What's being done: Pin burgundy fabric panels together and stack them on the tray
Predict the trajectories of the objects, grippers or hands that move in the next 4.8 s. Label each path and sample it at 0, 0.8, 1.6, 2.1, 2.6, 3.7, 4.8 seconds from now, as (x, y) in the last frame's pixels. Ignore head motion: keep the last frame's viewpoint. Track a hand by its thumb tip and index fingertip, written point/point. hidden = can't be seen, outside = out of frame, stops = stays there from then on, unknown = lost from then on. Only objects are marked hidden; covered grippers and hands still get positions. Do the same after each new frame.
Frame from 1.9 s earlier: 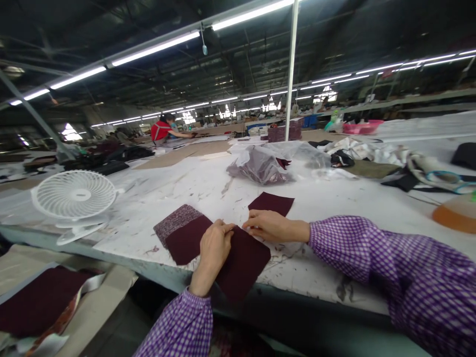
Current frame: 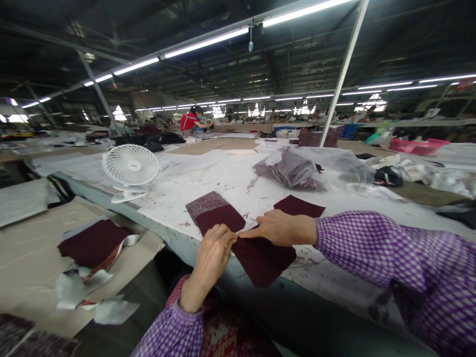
burgundy fabric panel: (263, 258) (263, 258) (283, 232) (300, 207) stops
burgundy fabric panel: (219, 217) (219, 217) (219, 217) (225, 215) (223, 219) (142, 228) (265, 257)
left hand: (234, 237)/(237, 241) (228, 240)/(232, 244) (228, 231)/(227, 228) (222, 222)/(226, 227) (215, 218)/(213, 224) (137, 229)/(130, 232) (251, 225)/(256, 223)
right hand: (266, 231)/(242, 234) (262, 229)/(239, 238) (278, 216)/(275, 216) (280, 194)/(275, 195) (224, 202)/(228, 205) unknown

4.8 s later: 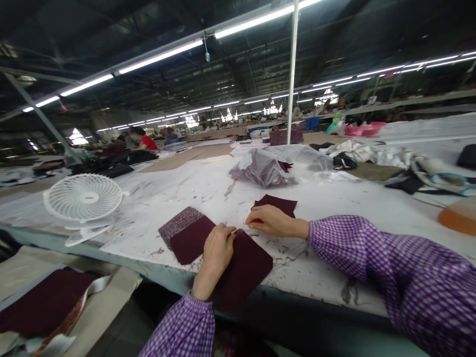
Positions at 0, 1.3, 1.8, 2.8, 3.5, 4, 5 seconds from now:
burgundy fabric panel: (243, 268) (245, 270) (245, 271) (243, 272) (240, 273) (240, 274) (275, 210)
left hand: (231, 234)/(237, 230) (236, 236)/(243, 237) (236, 236)/(244, 236) (217, 249)/(223, 251) (207, 256)/(212, 261) (199, 249)/(205, 244) (206, 244)/(209, 242)
right hand: (250, 227)/(245, 225) (249, 232)/(240, 232) (251, 232)/(240, 229) (247, 238)/(227, 245) (243, 240)/(221, 250) (231, 244)/(211, 256) (275, 195)/(269, 191)

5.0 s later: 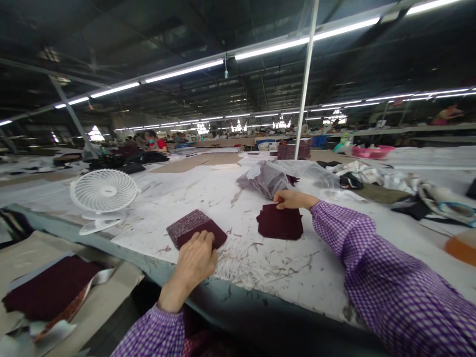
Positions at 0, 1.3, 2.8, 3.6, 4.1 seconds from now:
burgundy fabric panel: (205, 233) (133, 253) (234, 263) (241, 267) (241, 267)
left hand: (211, 248)/(213, 246) (120, 258)/(113, 254) (230, 235)/(230, 236) (233, 237)/(237, 243) (233, 237)/(238, 240)

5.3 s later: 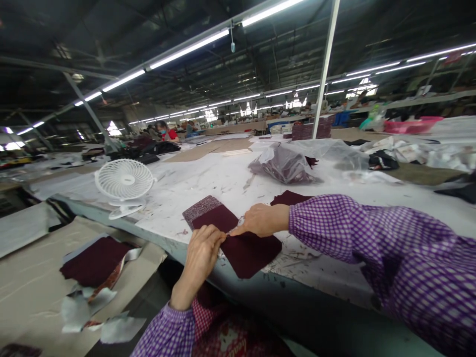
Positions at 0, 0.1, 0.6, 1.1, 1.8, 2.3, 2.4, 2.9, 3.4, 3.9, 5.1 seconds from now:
burgundy fabric panel: (251, 252) (251, 252) (250, 254) (256, 250) (296, 208) (298, 201) stops
burgundy fabric panel: (216, 218) (216, 218) (216, 218) (216, 218) (216, 218) (219, 218) (216, 219) (142, 219) (240, 231) (252, 251) (257, 250)
left hand: (224, 236)/(226, 239) (221, 237)/(223, 241) (214, 237)/(218, 240) (219, 233)/(220, 229) (222, 231)/(222, 232) (208, 225)/(212, 226) (208, 224)/(211, 224) (127, 239)/(122, 241) (240, 254)/(244, 258) (236, 217)/(237, 213) (242, 225)/(248, 229)
right hand: (253, 227)/(233, 234) (252, 228)/(232, 234) (247, 229)/(226, 238) (248, 231)/(249, 227) (295, 197)/(297, 193) unknown

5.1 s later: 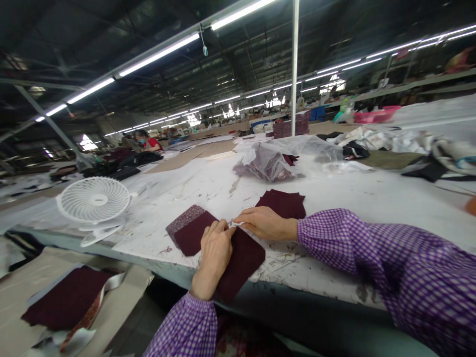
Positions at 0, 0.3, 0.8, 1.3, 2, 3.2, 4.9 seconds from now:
burgundy fabric panel: (239, 262) (239, 262) (236, 262) (235, 263) (233, 264) (280, 207) (280, 204)
left hand: (230, 232)/(236, 234) (225, 235)/(232, 237) (211, 243)/(218, 245) (207, 247)/(211, 252) (201, 252)/(207, 255) (203, 234)/(208, 235) unknown
right hand: (243, 225)/(237, 226) (242, 228)/(237, 232) (247, 229)/(234, 235) (239, 232)/(219, 243) (232, 232)/(212, 247) (283, 196)/(279, 189) (201, 230)/(199, 226)

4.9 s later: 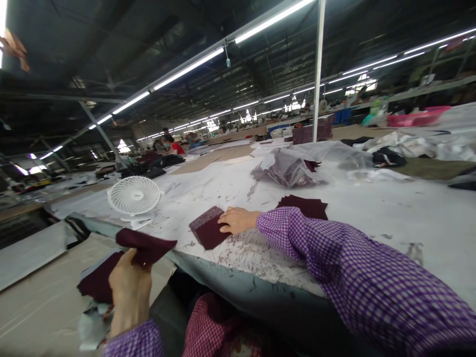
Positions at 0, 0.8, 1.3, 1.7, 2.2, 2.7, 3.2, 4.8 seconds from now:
right hand: (221, 230)/(219, 226) (260, 246)/(246, 221) (266, 232)/(260, 233) (265, 234)/(261, 237) (262, 234)/(250, 228) (267, 235)/(251, 235) (258, 237)/(240, 242) (243, 248)/(245, 241)

